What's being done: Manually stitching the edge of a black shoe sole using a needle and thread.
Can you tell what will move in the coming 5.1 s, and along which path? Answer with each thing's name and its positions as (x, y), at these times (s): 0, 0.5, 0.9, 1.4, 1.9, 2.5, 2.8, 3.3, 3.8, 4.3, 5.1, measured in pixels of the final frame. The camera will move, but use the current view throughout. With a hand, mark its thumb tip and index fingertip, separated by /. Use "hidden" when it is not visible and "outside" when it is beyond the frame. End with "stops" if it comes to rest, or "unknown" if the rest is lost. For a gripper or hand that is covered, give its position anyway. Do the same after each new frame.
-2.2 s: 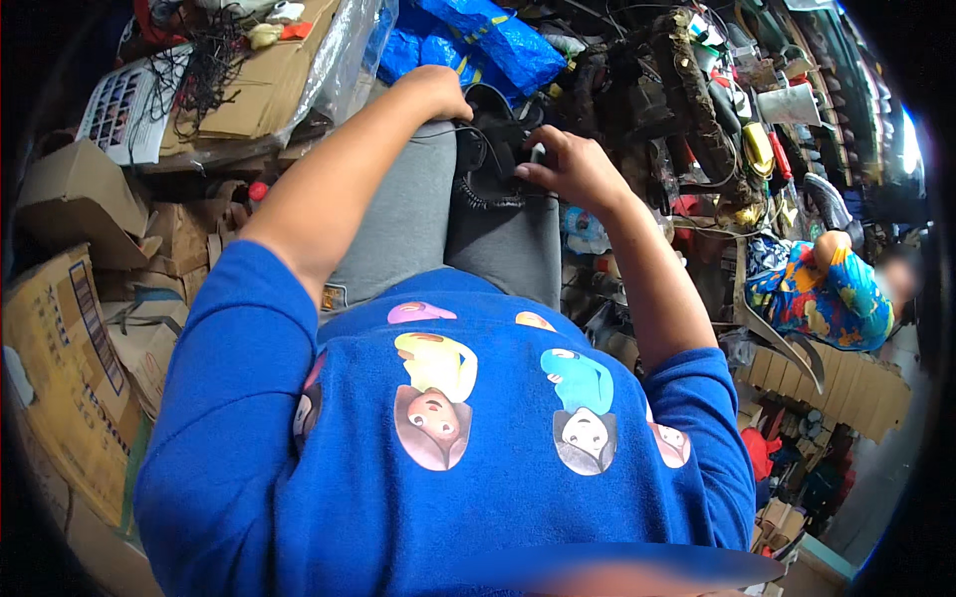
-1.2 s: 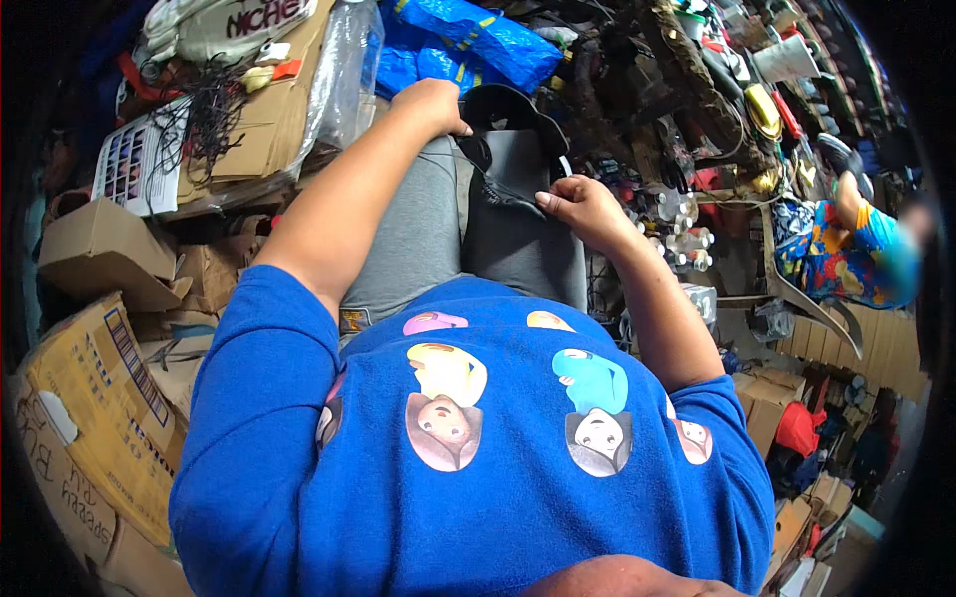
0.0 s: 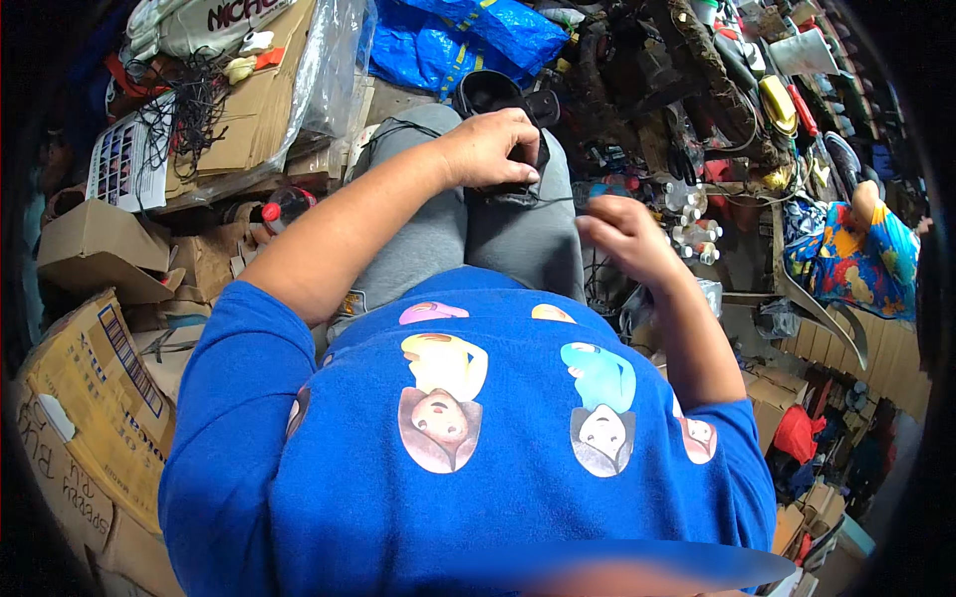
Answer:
black stitching thread: (553, 200) (549, 199) (546, 198) (545, 195) (543, 195) (542, 199) (542, 199) (539, 192) (531, 193) (483, 182) (505, 190)
metal sewing needle: hidden (547, 191) (538, 191) (538, 187) (536, 187) (534, 189) (534, 188) (524, 187) (515, 186) stops
left hand: (532, 178)/(525, 161) (523, 175)/(531, 170) (516, 173)/(533, 172) (513, 172)/(531, 173) (512, 173)/(531, 175) (512, 174)/(530, 175) (511, 174)/(530, 176) (514, 180)/(529, 177) (502, 176)/(519, 165) (436, 187)/(457, 178) (470, 185)/(493, 179)
right hand: (574, 221)/(593, 232) (572, 206)/(558, 191) (565, 209)/(553, 193) (565, 203)/(551, 187) (567, 203)/(549, 186) (564, 204)/(549, 189) (564, 203)/(549, 188) (558, 196)/(548, 184) (539, 196)/(535, 186) (553, 221)/(533, 196) (561, 202)/(537, 193)

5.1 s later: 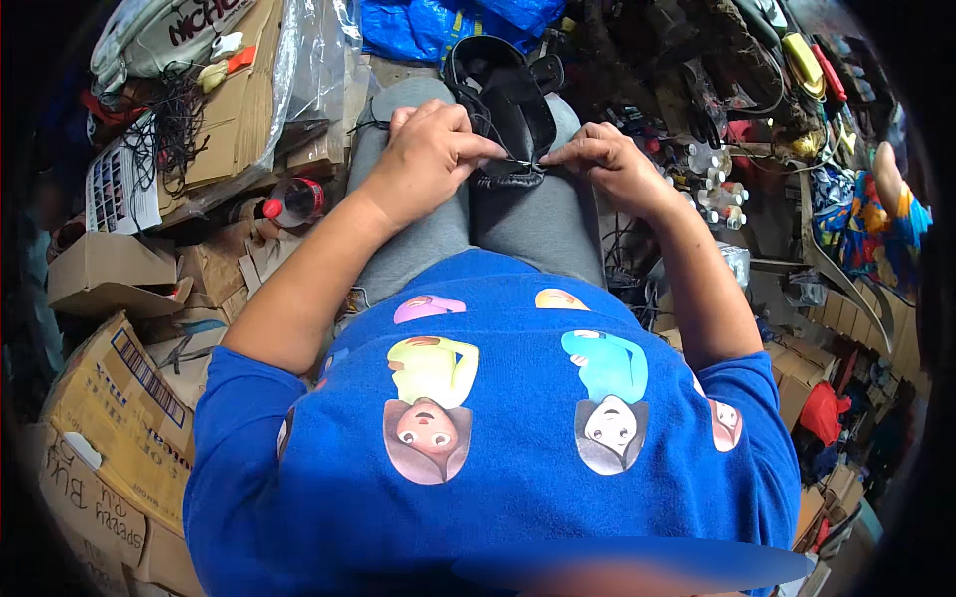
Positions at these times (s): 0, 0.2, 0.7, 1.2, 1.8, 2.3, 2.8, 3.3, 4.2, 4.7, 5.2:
black stitching thread: (515, 161) (516, 161) (525, 163) (529, 157) (537, 159) (559, 169) (567, 156) (531, 158) (489, 145) (478, 148) (539, 156)
metal sewing needle: hidden hidden hidden hidden (540, 159) hidden hidden hidden (617, 175) (584, 164) (545, 153)
left hand: (474, 162)/(497, 154) (471, 160)/(497, 154) (494, 160)/(511, 152) (499, 167)/(498, 155) (501, 152)/(498, 141) (500, 160)/(506, 153) (499, 161)/(510, 155) (489, 161)/(498, 157) (318, 156)/(314, 144) (326, 117)/(339, 85) (521, 154)/(517, 136)
right hand: (576, 173)/(548, 164) (572, 172)/(548, 163) (562, 176)/(540, 161) (548, 172)/(537, 151) (553, 164)/(562, 164) (585, 190)/(588, 178) (618, 149)/(624, 148) (564, 160)/(561, 158) (636, 187)/(630, 174) (672, 199)/(669, 191) (561, 154)/(555, 146)

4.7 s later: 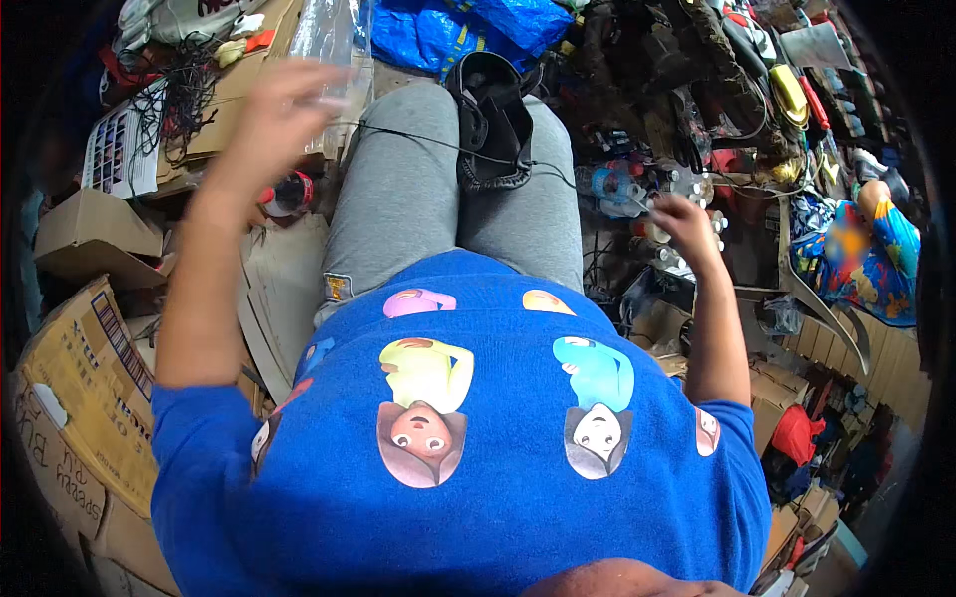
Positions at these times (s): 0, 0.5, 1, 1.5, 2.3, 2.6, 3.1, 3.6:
black leather shoe upper: (491, 122) (491, 119) (489, 119) (493, 118) (472, 123) (472, 123) (472, 123) (489, 122)
black stitching thread: (471, 152) (529, 166) (525, 168) (523, 170) (465, 141) (471, 144) (467, 142) hidden
metal sewing needle: (571, 177) (535, 163) (526, 166) hidden hidden hidden hidden hidden
left hand: (331, 105)/(347, 76) (512, 161)/(509, 144) (507, 164)/(521, 159) (496, 169)/(520, 167) (366, 86)/(373, 109) (364, 55)/(350, 109) (289, 72)/(315, 97) (482, 86)/(437, 75)
right hand: (653, 219)/(651, 211) (550, 165)/(545, 157) (548, 181)/(537, 168) (559, 181)/(538, 177) (730, 162)/(715, 128) (630, 208)/(646, 225) (668, 210)/(649, 220) (521, 144)/(528, 103)

